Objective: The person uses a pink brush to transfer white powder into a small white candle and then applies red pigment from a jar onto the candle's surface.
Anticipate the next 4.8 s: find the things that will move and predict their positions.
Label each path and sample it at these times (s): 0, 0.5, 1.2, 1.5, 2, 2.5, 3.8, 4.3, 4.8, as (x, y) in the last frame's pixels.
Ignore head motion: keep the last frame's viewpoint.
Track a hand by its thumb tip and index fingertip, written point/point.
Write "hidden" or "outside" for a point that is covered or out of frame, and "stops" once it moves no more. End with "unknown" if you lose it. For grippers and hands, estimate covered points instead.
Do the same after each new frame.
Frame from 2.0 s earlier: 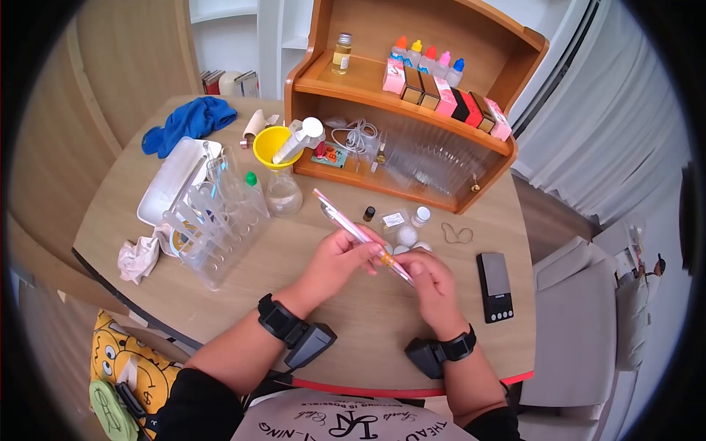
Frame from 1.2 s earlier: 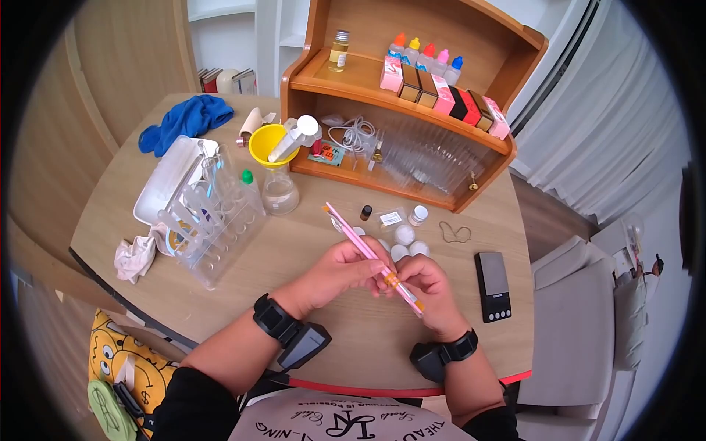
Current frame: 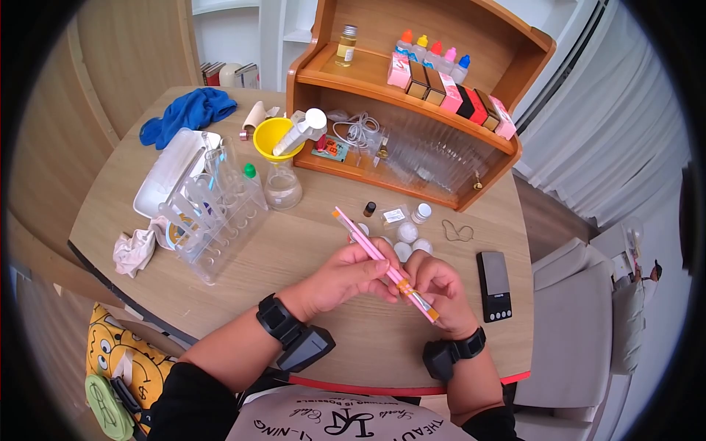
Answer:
bundle of brushes and thin tools: (385, 265) (386, 264) (365, 229) (359, 226) (358, 231) (370, 255) (368, 238) (368, 256) (365, 250)
yellow rubber band: (404, 286) (407, 288) (392, 241) (389, 239) (392, 246) (403, 258) (394, 255) (407, 259) (403, 247)
left hand: (384, 262)/(394, 269) (388, 263)/(396, 269) (367, 225)/(374, 228) (364, 223)/(371, 224) (374, 237)/(375, 234) (391, 265)/(392, 251) (373, 239)/(375, 236) (391, 266)/(391, 253) (390, 259)/(382, 250)
right hand: (416, 300)/(420, 291) (426, 299)/(432, 266) (436, 264)/(453, 254) (433, 254)/(451, 252) (435, 246)/(439, 238) (413, 265)/(413, 254) (436, 241)/(424, 239) (403, 269)/(408, 253) (427, 251)/(425, 248)

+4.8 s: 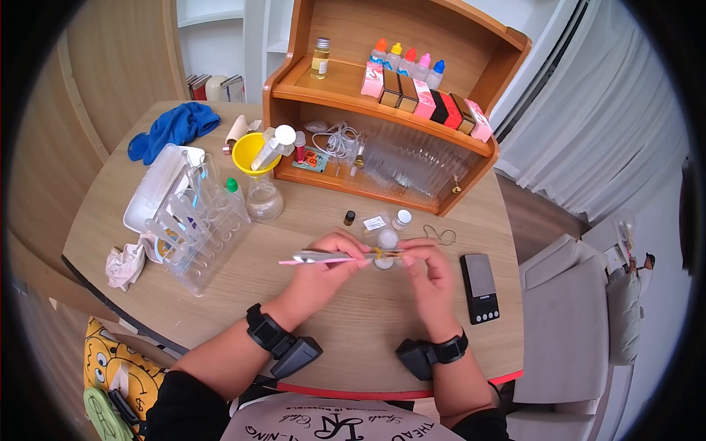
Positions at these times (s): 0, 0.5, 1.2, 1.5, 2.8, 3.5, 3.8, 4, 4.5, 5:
bundle of brushes and thin tools: (342, 258) (335, 238) (334, 239) (345, 253) (359, 260) (352, 249) (351, 250) (356, 257) (359, 251) (354, 250)
yellow rubber band: (379, 254) (367, 242) (376, 244) (387, 261) (370, 292) (362, 287) (358, 290) (357, 295) (369, 285) (369, 281)
left hand: (367, 266)/(358, 258) (341, 238)/(337, 236) (348, 242)/(343, 237) (363, 260)/(356, 253) (365, 264)/(370, 259) (360, 262)/(357, 244) (362, 263)/(359, 244) (366, 267)/(361, 257) (366, 271)/(375, 261) (367, 264)/(372, 261)
right hand: (404, 257)/(402, 254) (427, 242)/(424, 247) (435, 247)/(429, 249) (439, 240)/(432, 243) (377, 299)/(383, 293) (371, 291)/(369, 280) (370, 294)/(372, 283) (370, 297)/(373, 287) (379, 291)/(388, 283) (381, 288)/(381, 281)

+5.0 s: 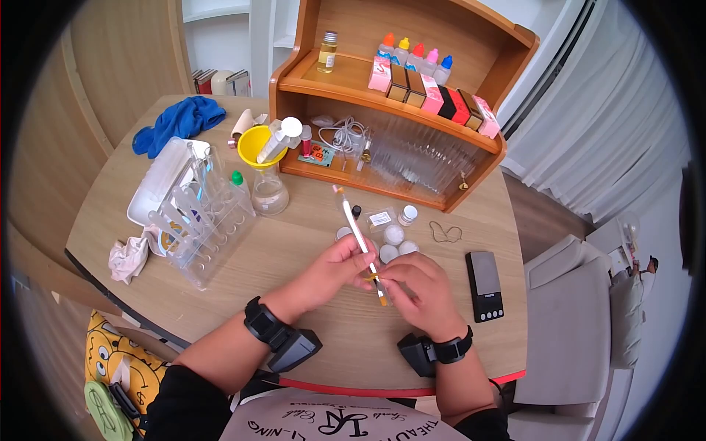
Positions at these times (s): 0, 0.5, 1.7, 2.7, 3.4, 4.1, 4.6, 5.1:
bundle of brushes and thin tools: (360, 245) (348, 233) (358, 237) (349, 231) (353, 232) (309, 205) (295, 210) (307, 218)
yellow rubber band: (374, 277) (377, 265) (370, 268) (390, 268) (383, 260) (337, 194) (306, 192) (306, 192)
left hand: (373, 259)/(377, 256) (352, 232)/(361, 236) (360, 243)/(371, 243) (338, 218)/(349, 224) (362, 244)/(368, 246) (324, 214)/(330, 215) (317, 219)/(304, 218) (318, 224)/(304, 215)
right hand: (386, 284)/(386, 277) (407, 287)/(405, 285) (412, 268)/(413, 265) (400, 281)/(410, 272) (385, 265)/(384, 258) (359, 196)/(351, 187) (344, 206)/(331, 192) (386, 266)/(374, 257)

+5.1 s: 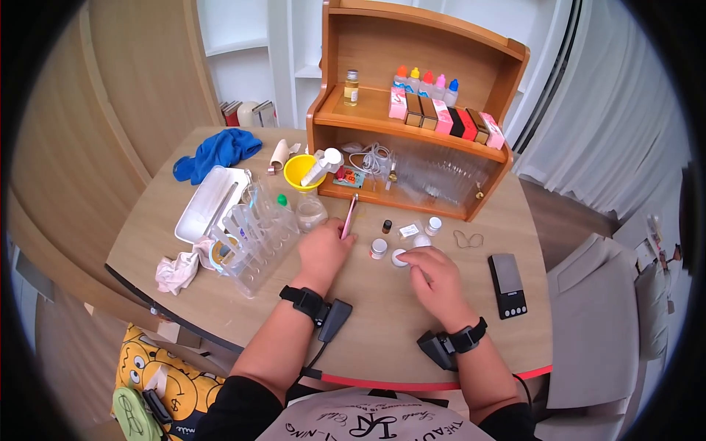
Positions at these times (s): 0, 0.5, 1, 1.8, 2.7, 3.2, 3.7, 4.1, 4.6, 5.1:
bundle of brushes and thin tools: (346, 229) (374, 232) stops
small jar of red pigment: (377, 251) (377, 251) (377, 251) (377, 251) (377, 251) (380, 242) (395, 254) (406, 279) (406, 286) (398, 278)
silver screw lid: (379, 245) (379, 245) (379, 245) (379, 245) (380, 245) (381, 235) (405, 248) (415, 268) (416, 278) (407, 274)
left hand: (354, 238)/(342, 230) (358, 242)/(339, 236) (360, 245)/(347, 245) (357, 243)/(348, 243) (384, 251)/(376, 236) (395, 253)/(387, 232) (396, 262)/(391, 237) (413, 290)/(404, 266) (415, 297)/(403, 274) (411, 282)/(404, 268)
right hand: (414, 267)/(404, 259) (422, 271)/(413, 263) (416, 276)/(409, 268) (404, 309)/(400, 305) (436, 272)/(431, 266) (409, 240)/(408, 222) (411, 250)/(405, 238) (415, 262)/(417, 260) (412, 266)/(424, 269) (408, 259)/(417, 264)

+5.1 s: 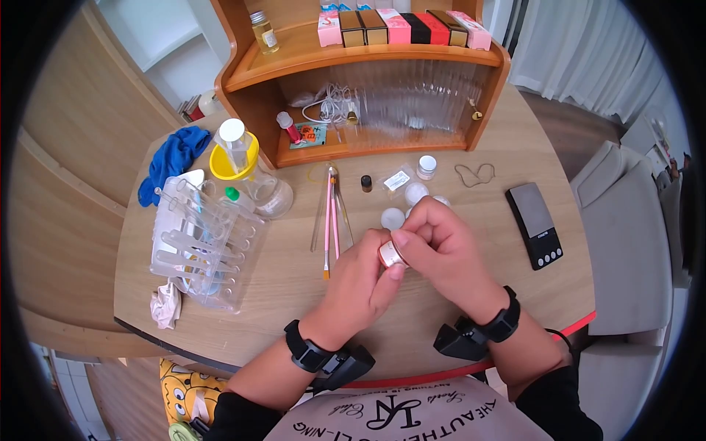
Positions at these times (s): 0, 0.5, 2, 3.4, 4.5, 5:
small jar of red pigment: (390, 255) (382, 255) (379, 247) (380, 248) (279, 222) (308, 184)
silver screw lid: (399, 249) (392, 252) (385, 245) (390, 246) (458, 203) (456, 202)
left hand: (405, 265)/(393, 244) (382, 245)/(402, 250) (363, 222)/(382, 266) (361, 222)/(382, 270) (261, 204)/(288, 239) (311, 194)/(301, 173)
right hand: (391, 237)/(407, 239) (386, 238)/(406, 245) (391, 255)/(383, 219) (393, 269)/(388, 237) (460, 212)/(470, 205) (385, 251)/(377, 242)

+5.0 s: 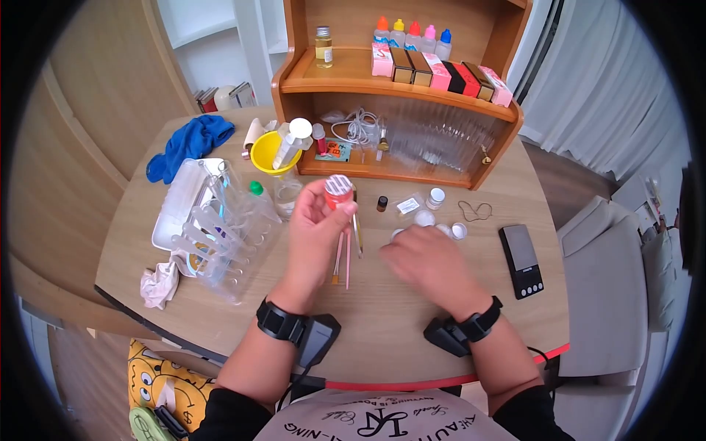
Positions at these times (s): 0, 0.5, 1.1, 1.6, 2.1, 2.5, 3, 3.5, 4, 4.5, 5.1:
small jar of red pigment: (339, 193) (322, 183) (335, 192) (368, 213) (378, 221) (381, 223) (383, 223) (383, 224) (386, 226) (363, 211) (394, 243)
pink brush: (349, 248) (345, 236) (434, 198) (450, 185) (458, 185) (458, 184) (462, 185) (461, 185) (460, 182) (476, 175) (453, 193)
left hand: (348, 201)/(339, 181) (313, 187)/(328, 177) (323, 193)/(339, 189) (371, 222)/(372, 203) (387, 237)/(384, 205) (390, 239)/(387, 207) (391, 241)/(387, 208) (391, 242)/(388, 208) (393, 244)/(391, 211) (375, 227)/(365, 198) (400, 259)/(395, 230)
right hand: (398, 262)/(393, 253) (349, 279)/(350, 274) (467, 188)/(460, 194) (488, 159)/(474, 161) (502, 157)/(481, 155) (472, 167)/(452, 181) (473, 170)/(455, 185) (471, 170)/(455, 182) (469, 167)/(453, 179) (487, 162)/(471, 168) (451, 178)/(445, 190)

